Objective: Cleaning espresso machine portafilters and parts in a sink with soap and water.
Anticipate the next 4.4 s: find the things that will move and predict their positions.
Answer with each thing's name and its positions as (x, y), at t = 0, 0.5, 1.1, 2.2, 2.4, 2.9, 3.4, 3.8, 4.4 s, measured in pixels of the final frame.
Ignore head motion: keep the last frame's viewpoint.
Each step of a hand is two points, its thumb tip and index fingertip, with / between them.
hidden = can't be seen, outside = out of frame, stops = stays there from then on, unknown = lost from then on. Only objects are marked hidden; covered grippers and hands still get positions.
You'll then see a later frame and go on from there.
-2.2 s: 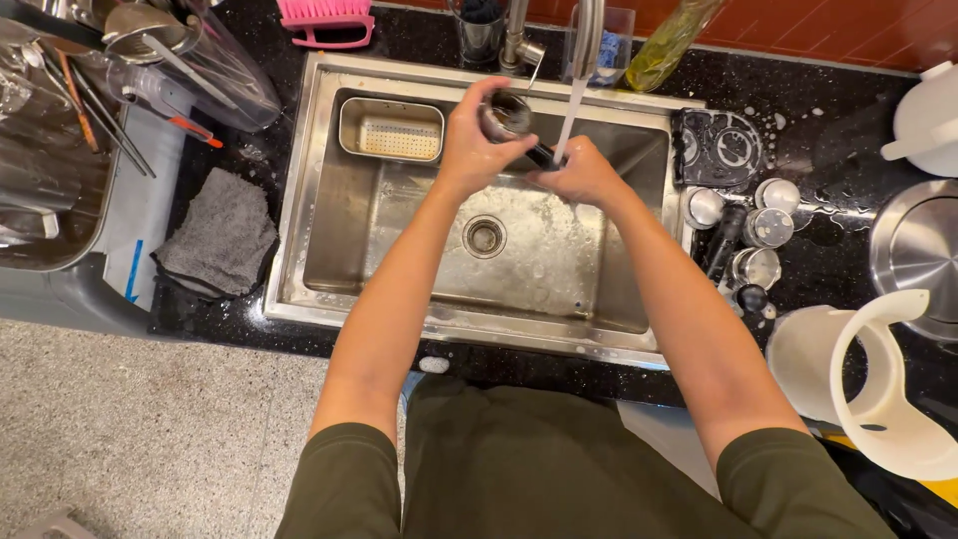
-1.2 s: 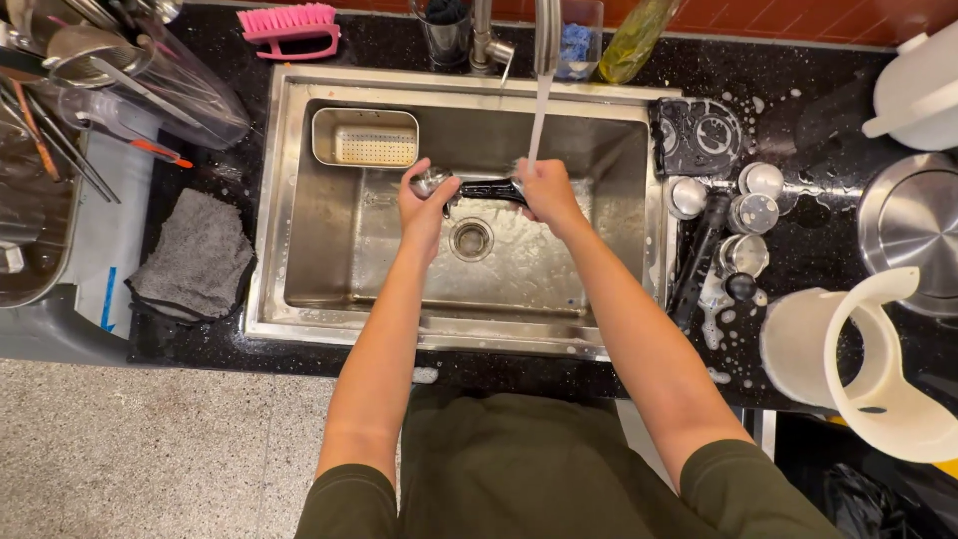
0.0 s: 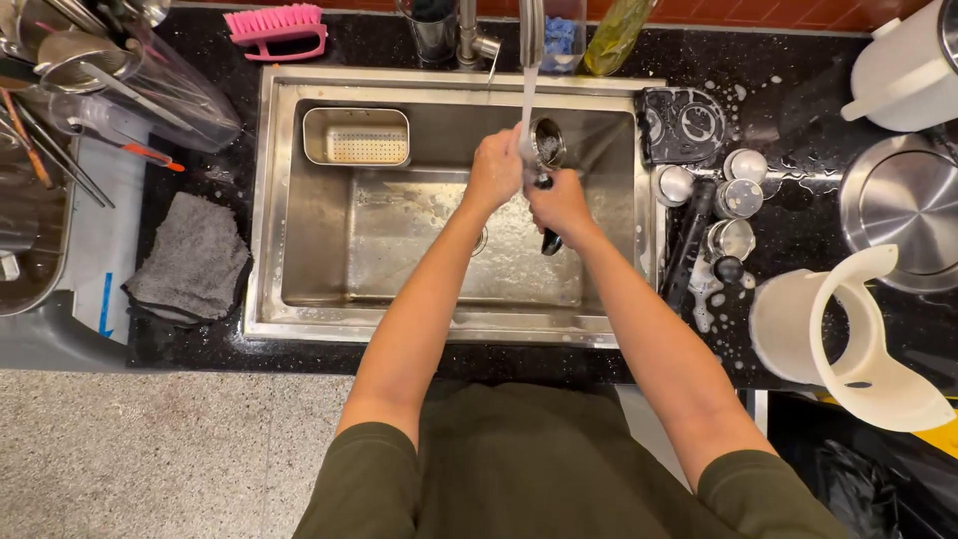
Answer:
steel portafilter with black handle: (546, 172) (533, 177) (540, 180) (543, 182) (544, 183) (545, 186) (566, 189) (523, 176) (544, 222)
left hand: (519, 130)/(532, 143) (501, 168)/(512, 158) (476, 150)/(505, 156) (515, 163)/(536, 151) (509, 163)/(526, 154) (526, 169)/(530, 178) (524, 157)/(534, 158) (485, 186)/(466, 138) (500, 94)/(508, 94)
right hand: (525, 186)/(526, 189) (503, 179)/(514, 189) (533, 198)/(547, 210) (535, 197)/(551, 211) (538, 199)/(553, 213) (539, 201)/(554, 213) (548, 198)/(551, 213) (499, 177)/(502, 183) (527, 206)/(552, 222)

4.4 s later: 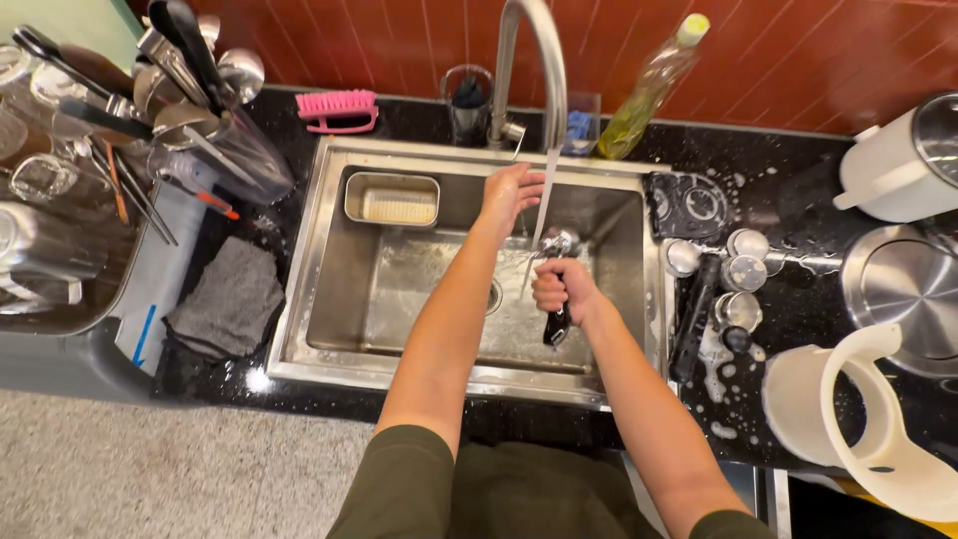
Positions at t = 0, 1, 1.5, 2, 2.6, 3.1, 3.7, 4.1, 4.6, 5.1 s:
steel portafilter with black handle: (558, 277) (509, 312) outside outside outside outside outside outside outside hidden
left hand: (523, 163)/(529, 164) (463, 332)/(466, 333) outside outside outside outside outside outside outside outside
right hand: (543, 261)/(566, 277) (507, 291)/(522, 299) outside outside outside outside outside outside outside outside

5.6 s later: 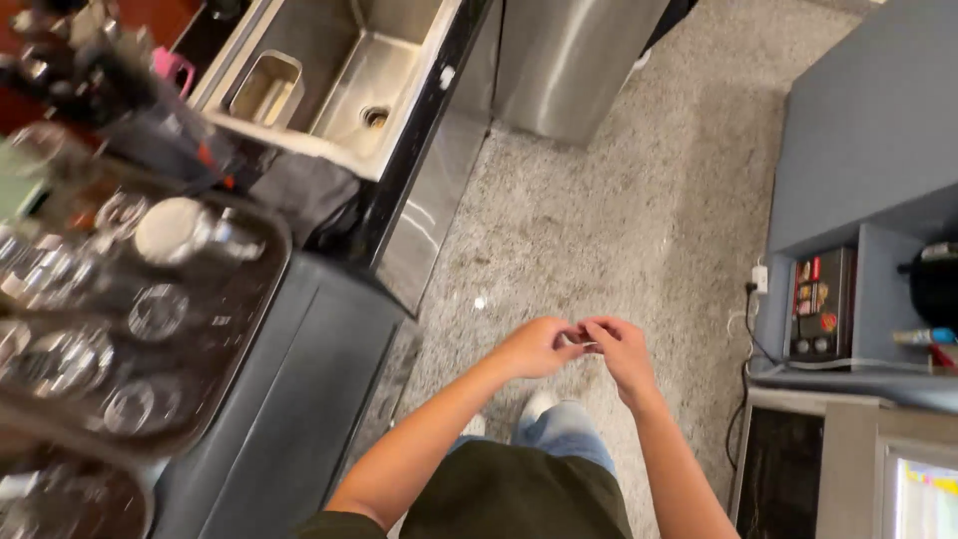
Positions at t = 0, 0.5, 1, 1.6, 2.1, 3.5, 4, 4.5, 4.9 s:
left hand: (578, 352)/(574, 344) (564, 149)/(564, 154) outside outside outside outside outside outside outside
right hand: (589, 326)/(579, 325) (565, 80)/(557, 89) outside outside outside (351, 10)/(352, 9) (334, 24)/(348, 21) (338, 0)/outside outside

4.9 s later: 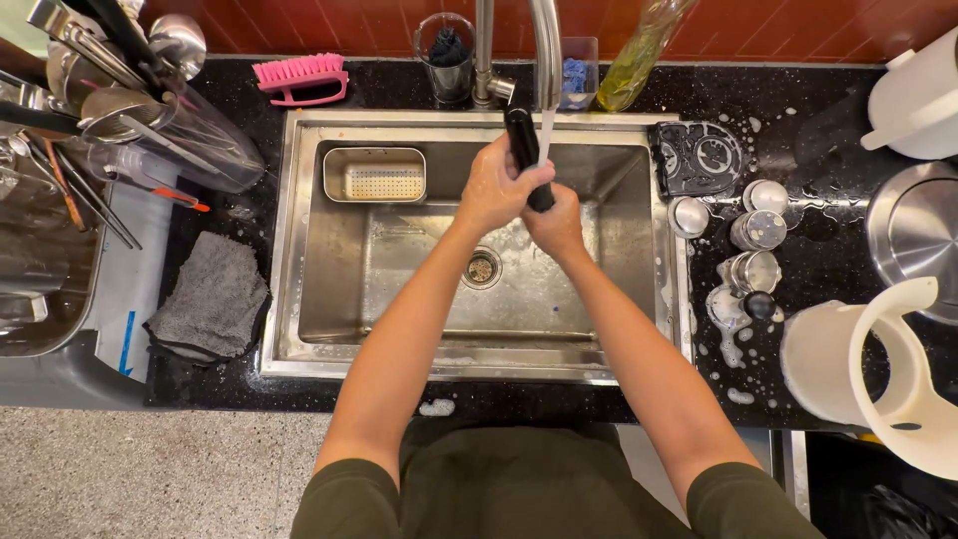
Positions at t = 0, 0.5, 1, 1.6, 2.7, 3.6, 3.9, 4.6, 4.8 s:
black cylindrical bar: (528, 157) (617, 245) (851, 340) (616, 272) (504, 237) (462, 216) (450, 214) (454, 260) (485, 236)
white plastic cylindrical frame: (868, 370) (868, 370) (868, 370) (686, 244) (604, 224) (539, 188) (485, 197) (539, 275) (560, 262)
left hand: (550, 172)/(542, 153) (613, 264)/(619, 236) (896, 359)/(845, 346) (630, 281)/(610, 280) (539, 219)/(524, 222) (493, 200)/(483, 197) (482, 196)/(468, 191) (478, 248)/(466, 243) (498, 241)/(481, 242)
right hand: (514, 201)/(523, 207) (607, 278)/(617, 258) (912, 437)/(843, 407) (718, 303)/(732, 284) (629, 267)/(663, 234) (570, 223)/(578, 211) (535, 202)/(524, 201) (591, 264)/(586, 254) (614, 255)/(612, 240)

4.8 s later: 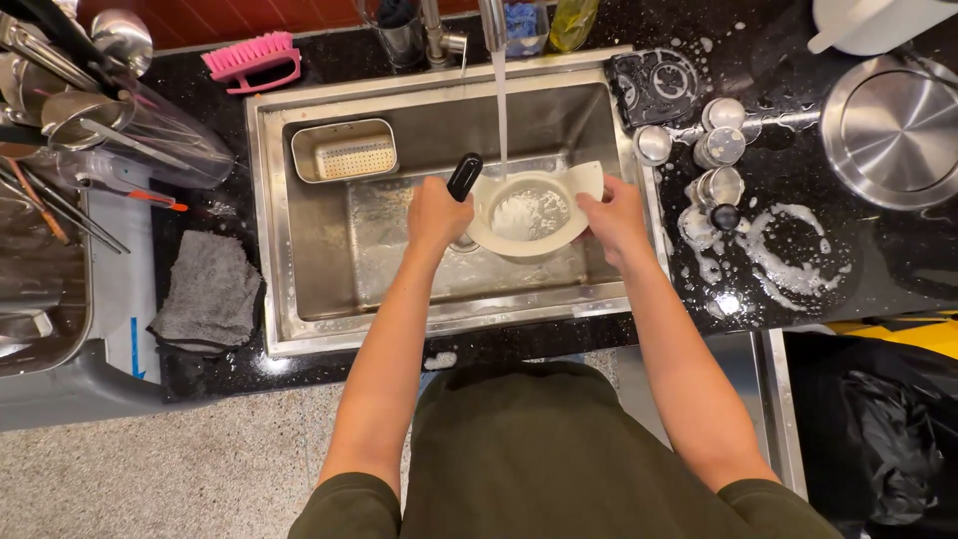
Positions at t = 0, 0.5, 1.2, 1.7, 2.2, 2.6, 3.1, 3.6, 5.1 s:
black cylindrical bar: (452, 195) (451, 189) (463, 210) (449, 220) (461, 201) (467, 197) (451, 181) (419, 222) (457, 194)
white plastic cylindrical frame: (531, 213) (542, 185) (512, 146) (546, 146) (531, 154) (527, 150) (518, 160) (480, 148) (538, 182)
left hand: (466, 199)/(451, 203) (479, 179)/(456, 189) (483, 205)/(491, 195) (470, 174)/(469, 185) (485, 166)/(477, 176) (494, 187)/(482, 185) (477, 174)/(465, 180) (454, 189)/(443, 208) (476, 147)/(479, 163)
right hand: (577, 194)/(574, 181) (591, 185)/(601, 160) (527, 151)/(520, 158) (553, 175)/(546, 168) (567, 190)/(552, 183) (561, 141)/(553, 140) (529, 198)/(529, 176) (509, 148)/(496, 148) (573, 207)/(559, 206)

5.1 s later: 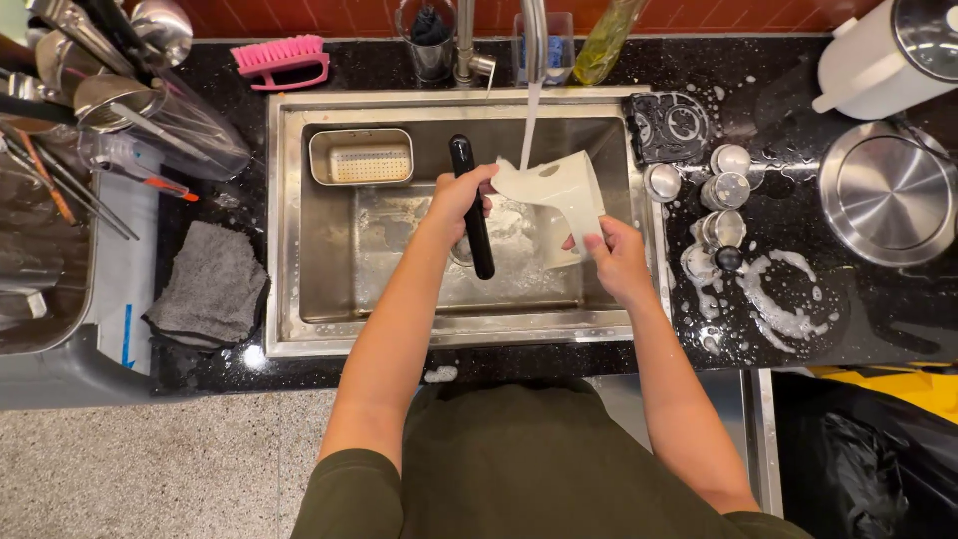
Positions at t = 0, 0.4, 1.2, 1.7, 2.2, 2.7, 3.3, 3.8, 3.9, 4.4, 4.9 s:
black cylindrical bar: (472, 207) (491, 208) (475, 211) (474, 210) (487, 254) (478, 263) (460, 240) (460, 186) (457, 190) (428, 208) (450, 218)
white plastic cylindrical frame: (554, 204) (562, 198) (535, 179) (539, 192) (521, 197) (517, 200) (561, 198) (560, 160) (548, 162) (503, 201) (542, 223)
left hand: (495, 163)/(495, 179) (522, 194)/(517, 191) (507, 197)/(493, 211) (510, 187)/(495, 203) (514, 248)/(529, 220) (503, 267)/(520, 240) (496, 217)/(482, 223) (492, 181)/(479, 181) (485, 180)/(473, 175) (460, 187)/(451, 181) (479, 204)/(464, 217)
right hand: (585, 231)/(572, 229) (590, 223)/(586, 208) (565, 191)/(563, 189) (575, 209)/(575, 202) (590, 179)/(601, 165) (562, 181)/(563, 185) (595, 196)/(597, 179) (608, 202)/(611, 193) (597, 196)/(597, 188) (553, 197)/(546, 201) (600, 230)/(593, 237)

